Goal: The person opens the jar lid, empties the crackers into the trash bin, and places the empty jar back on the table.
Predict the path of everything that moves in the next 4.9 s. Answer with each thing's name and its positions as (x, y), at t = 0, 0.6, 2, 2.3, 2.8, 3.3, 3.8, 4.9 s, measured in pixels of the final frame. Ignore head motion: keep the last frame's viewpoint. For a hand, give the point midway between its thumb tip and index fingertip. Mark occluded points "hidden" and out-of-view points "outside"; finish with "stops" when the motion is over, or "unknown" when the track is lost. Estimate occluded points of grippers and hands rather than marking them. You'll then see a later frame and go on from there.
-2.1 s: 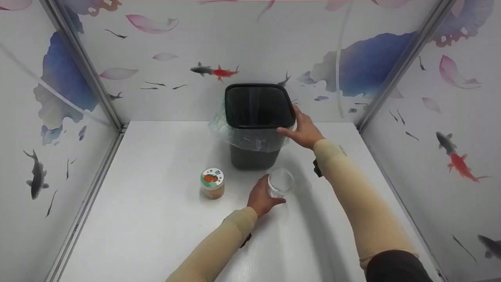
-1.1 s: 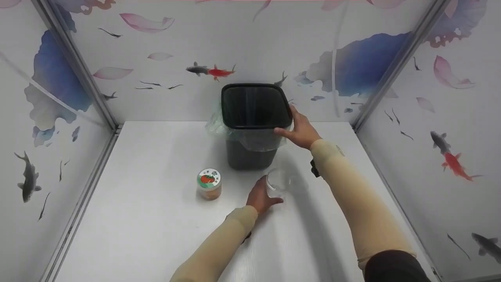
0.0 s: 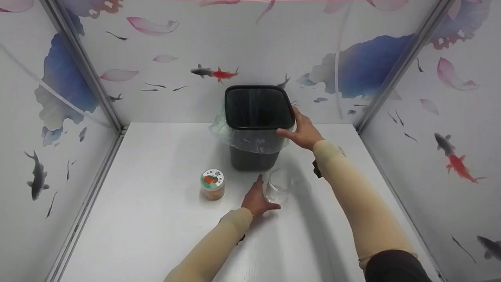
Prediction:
left hand: (274, 190) (245, 178) (216, 185) stops

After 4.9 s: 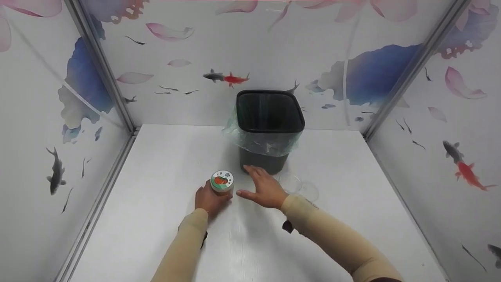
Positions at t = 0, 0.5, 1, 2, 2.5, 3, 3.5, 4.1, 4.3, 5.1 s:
right hand: (246, 180) (235, 180) (229, 183) (225, 181) stops

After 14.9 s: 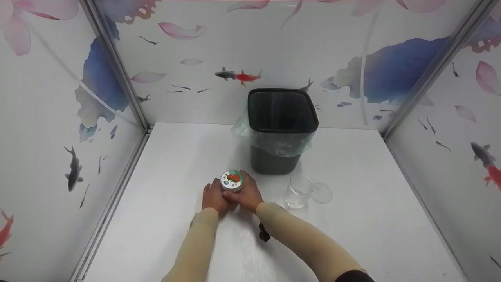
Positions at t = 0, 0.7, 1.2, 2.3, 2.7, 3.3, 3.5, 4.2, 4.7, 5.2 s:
white jar lid with orange and green picture: (232, 179) (232, 179) (232, 179) (232, 179) (232, 179) (231, 176) (232, 176) (254, 174) (259, 180) (258, 186)
right hand: (237, 182) (235, 181) (237, 180) (237, 181) (235, 180) (234, 178) (236, 178) (256, 176) (262, 182) (262, 186)

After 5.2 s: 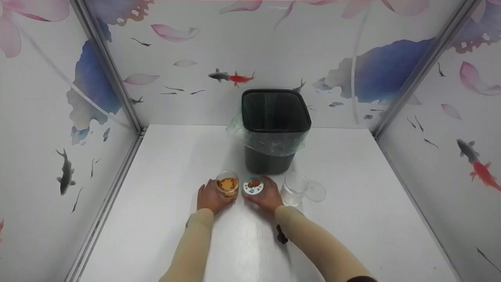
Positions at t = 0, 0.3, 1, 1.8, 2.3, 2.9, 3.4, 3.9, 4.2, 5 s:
right hand: (257, 186) (258, 190) (258, 191) (258, 193) (266, 194) (310, 148) unknown

